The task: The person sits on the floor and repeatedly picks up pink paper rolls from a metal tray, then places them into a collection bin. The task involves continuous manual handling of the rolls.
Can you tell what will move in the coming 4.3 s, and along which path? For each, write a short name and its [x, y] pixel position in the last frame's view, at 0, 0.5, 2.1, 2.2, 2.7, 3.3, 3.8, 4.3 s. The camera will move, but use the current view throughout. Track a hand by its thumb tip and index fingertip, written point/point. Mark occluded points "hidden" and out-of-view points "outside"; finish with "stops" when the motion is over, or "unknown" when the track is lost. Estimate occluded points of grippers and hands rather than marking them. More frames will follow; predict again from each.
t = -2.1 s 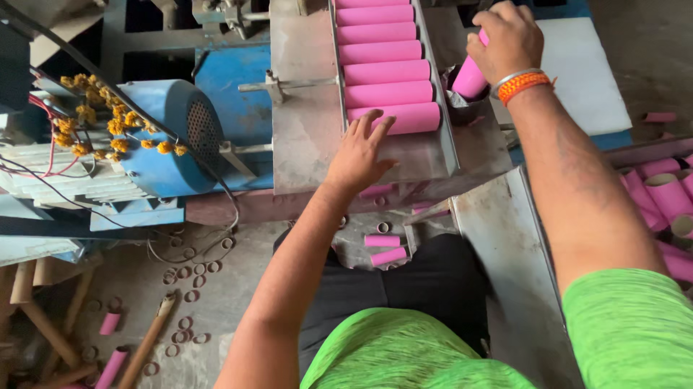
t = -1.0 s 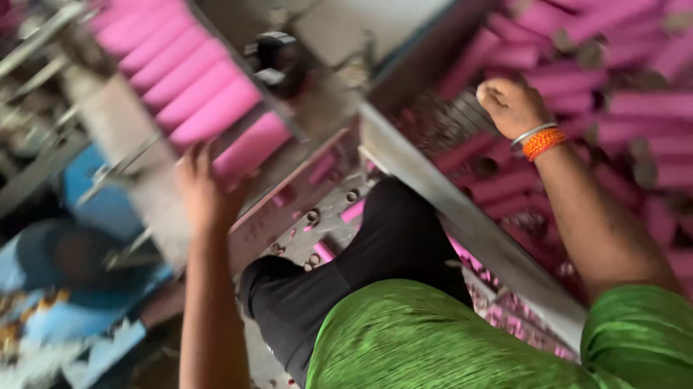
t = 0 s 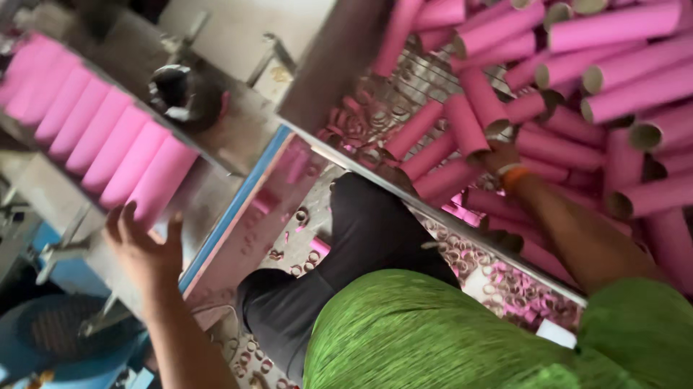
pink paper roll: [160, 184] [97, 205] hidden hidden hidden hidden hidden hidden
pink paper roll: [483, 100] [336, 34] [130, 175] [130, 175] [130, 175] [130, 175] hidden hidden
pink paper roll: [466, 126] [350, 76] [158, 192] [159, 192] [158, 196] [105, 210] [105, 210] hidden
pink paper roll: [414, 130] [414, 130] [414, 130] [414, 130] [390, 153] [206, 141] [151, 208] [151, 184]
pink paper roll: hidden hidden [468, 107] [472, 100] [401, 112] [269, 136] [220, 176] [195, 192]
left hand: [180, 217]/[135, 206] [175, 231]/[115, 219] [171, 224]/[125, 215] [172, 223]/[127, 218] [168, 223]/[123, 219] [162, 222]/[123, 206] [163, 221]/[129, 205] [193, 230]/[158, 207]
right hand: [475, 154]/[478, 144] [387, 61]/[380, 40] [438, 126]/[436, 113] [436, 131]/[432, 116] [422, 139]/[405, 124] [263, 98]/[244, 87] [213, 146]/[196, 149] [301, 115]/[297, 107]

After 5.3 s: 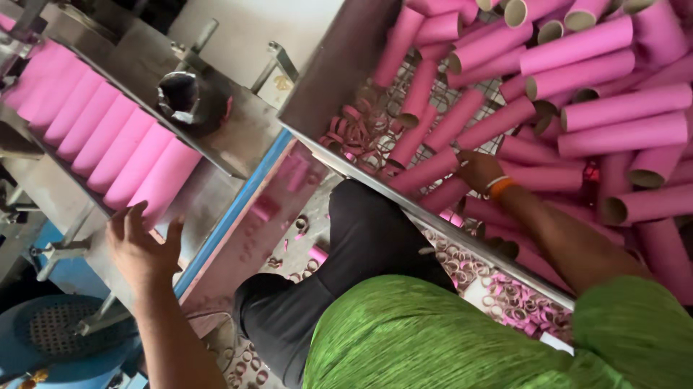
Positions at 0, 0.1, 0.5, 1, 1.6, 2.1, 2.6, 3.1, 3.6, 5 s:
pink paper roll: [165, 184] [161, 181] [132, 178] [132, 178] hidden hidden hidden hidden hidden hidden
pink paper roll: [423, 173] [421, 167] [306, 61] [148, 171] [143, 177] [143, 177] [143, 177] [143, 177] hidden hidden
pink paper roll: [444, 196] [444, 189] [327, 112] [187, 183] [186, 189] [185, 200] [168, 182] [138, 190] [83, 221] hidden
pink paper roll: [455, 120] [455, 120] [455, 120] [455, 120] [455, 120] [455, 120] [442, 105] [446, 115] hidden [128, 174]
pink paper roll: hidden hidden hidden hidden hidden [457, 114] [460, 110] [453, 131] hidden [168, 198]
left hand: [179, 218]/[146, 208] [171, 219]/[152, 208] [154, 227]/[152, 214] [133, 238]/[118, 227] [191, 223]/[154, 206] [189, 220]/[142, 206] [187, 217]/[150, 208] [172, 226]/[132, 216] [168, 241]/[102, 222] [159, 224]/[117, 214]
right hand: [452, 170]/[454, 160] [446, 160]/[439, 152] [368, 34]/[361, 24] [178, 128]/[160, 116] [307, 68]/[305, 57] [448, 154]/[466, 107] [418, 137]/[458, 121] [468, 117]/[495, 85] unknown

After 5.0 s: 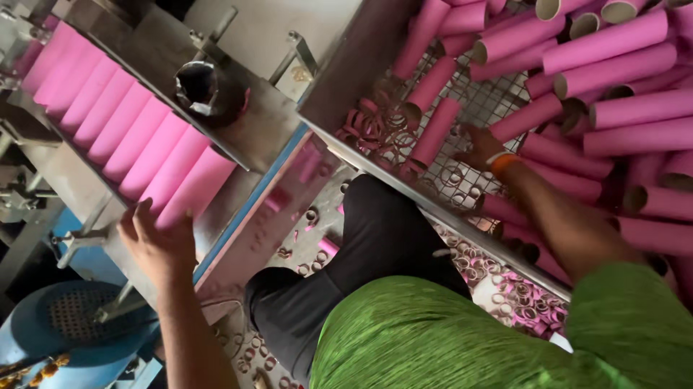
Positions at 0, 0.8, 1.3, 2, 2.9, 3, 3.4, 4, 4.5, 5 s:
pink paper roll: [197, 188] [185, 177] [169, 175] [169, 175] hidden hidden hidden hidden hidden hidden
pink paper roll: [429, 88] [460, 117] [367, 3] [207, 173] [174, 174] [174, 174] [174, 174] [174, 174] hidden hidden
pink paper roll: [433, 134] [448, 162] [373, 61] [258, 31] [223, 184] [209, 195] [181, 181] [177, 184] [190, 154] [190, 154]
pink paper roll: hidden hidden hidden hidden hidden hidden hidden [527, 114] [358, 102] [195, 195]
pink paper roll: hidden hidden hidden hidden hidden hidden hidden [595, 166] [392, 152] [183, 21]
left hand: [189, 213]/[150, 202] [194, 216]/[156, 206] [219, 221]/[156, 204] [198, 211]/[171, 198] [205, 232]/[180, 212] [203, 230]/[173, 212] [193, 213]/[165, 207] [190, 216]/[161, 210] [251, 235]/[203, 196] [206, 224]/[161, 204]
right hand: [455, 154]/[465, 124] [479, 127]/[480, 126] [417, 44]/[401, 39] [262, 49]/[261, 41] [406, 127]/[405, 109] [453, 154]/[454, 139] [520, 157]/[532, 145] [531, 189]/[531, 176] [411, 143]/[389, 134] outside

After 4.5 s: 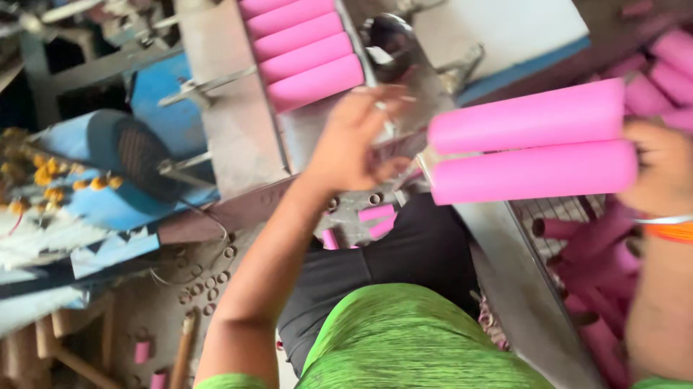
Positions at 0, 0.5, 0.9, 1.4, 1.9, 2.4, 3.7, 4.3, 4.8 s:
pink paper roll: [527, 117] [323, 109] [301, 98] [279, 79] [313, 66] [313, 66] hidden hidden hidden
pink paper roll: [533, 172] outside [371, 2] [382, 11] [333, 103] [324, 92] [285, 60] [285, 60] hidden
pink paper roll: hidden hidden hidden hidden hidden hidden [360, 71] [331, 90] [300, 65]
pink paper roll: hidden hidden hidden hidden hidden hidden [367, 107] [352, 114] [333, 111]
left hand: [396, 162]/[396, 103] [317, 137]/[296, 97] [313, 133]/[286, 91] [313, 113]/[274, 64] [309, 120]/[308, 92] [318, 118]/[300, 88] [314, 108]/[297, 75] [324, 106]/[308, 79] [323, 137]/[308, 99]
right hand: [553, 174]/[542, 156] outside outside outside [478, 82]/[477, 70] [535, 212]/[554, 192] [396, 65]/[396, 42] [378, 74]/[372, 60] [511, 136]/[523, 122]

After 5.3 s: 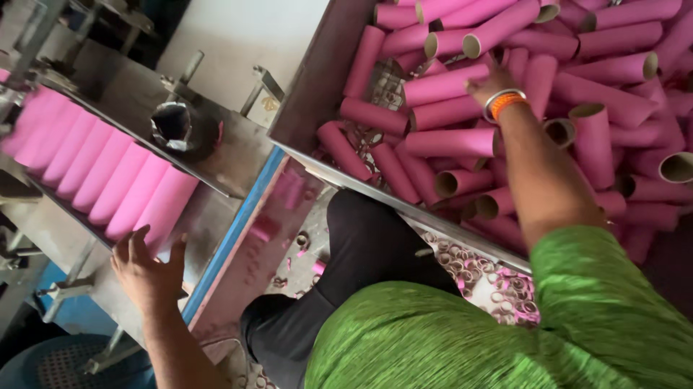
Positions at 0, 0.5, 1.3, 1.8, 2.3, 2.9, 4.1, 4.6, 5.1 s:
pink paper roll: [163, 210] [135, 207] [98, 231] hidden hidden hidden hidden hidden hidden
pink paper roll: [447, 84] [425, 65] [149, 227] [127, 201] [127, 201] [127, 201] hidden hidden hidden
pink paper roll: [449, 111] [423, 99] [151, 233] [139, 237] [161, 217] [147, 210] [103, 213] [103, 213] hidden
pink paper roll: hidden hidden hidden hidden hidden hidden [334, 56] [139, 219] [117, 221]
pink paper roll: hidden hidden hidden hidden hidden hidden [383, 86] [242, 207] [143, 74]
left hand: [182, 239]/[148, 232] [169, 243]/[134, 233] [147, 249]/[110, 239] [175, 246]/[129, 227] [170, 238]/[129, 228] [166, 238]/[133, 232] [151, 245]/[112, 239] [166, 240]/[114, 224] [133, 246]/[104, 236]
right hand: [465, 85]/[489, 54] [452, 59]/[456, 55] [132, 164]/[109, 161] [135, 198]/[124, 193] [402, 118]/[401, 100] [377, 117]/[382, 97] [361, 33]/[355, 27] [148, 203]/[136, 197] [26, 59]/[36, 67]

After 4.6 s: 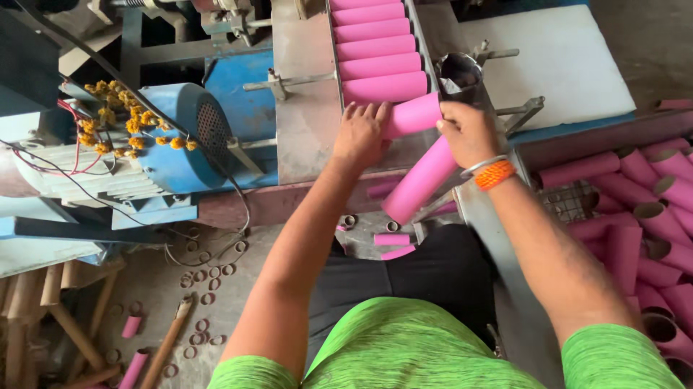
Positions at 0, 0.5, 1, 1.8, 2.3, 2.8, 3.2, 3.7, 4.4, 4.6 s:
pink paper roll: [403, 117] [385, 100] [373, 92] [400, 72] [400, 72] hidden hidden hidden hidden hidden
pink paper roll: [422, 178] [490, 47] [496, 38] [370, 118] [370, 87] [369, 73] [369, 73] [369, 73] hidden hidden
pink paper roll: hidden hidden hidden hidden hidden hidden [598, 87] [376, 98] [372, 74] [372, 74]
pink paper roll: hidden hidden hidden hidden hidden hidden [595, 136] [386, 124] [397, 105] [395, 104]
left hand: [388, 144]/[388, 101] [371, 124]/[370, 99] [384, 131]/[371, 90] [383, 135]/[380, 102] [383, 134]/[377, 105] [377, 129]/[372, 99] [389, 125]/[370, 85] [364, 137]/[363, 116] [371, 134]/[372, 96] [371, 135]/[370, 103]
right hand: [440, 121]/[438, 110] outside outside [608, 228]/[611, 218] [544, 241]/[539, 233] [565, 234]/[551, 219] [647, 113]/[665, 89] [451, 90]/[457, 79] [591, 222]/[630, 203] [580, 218]/[609, 199]

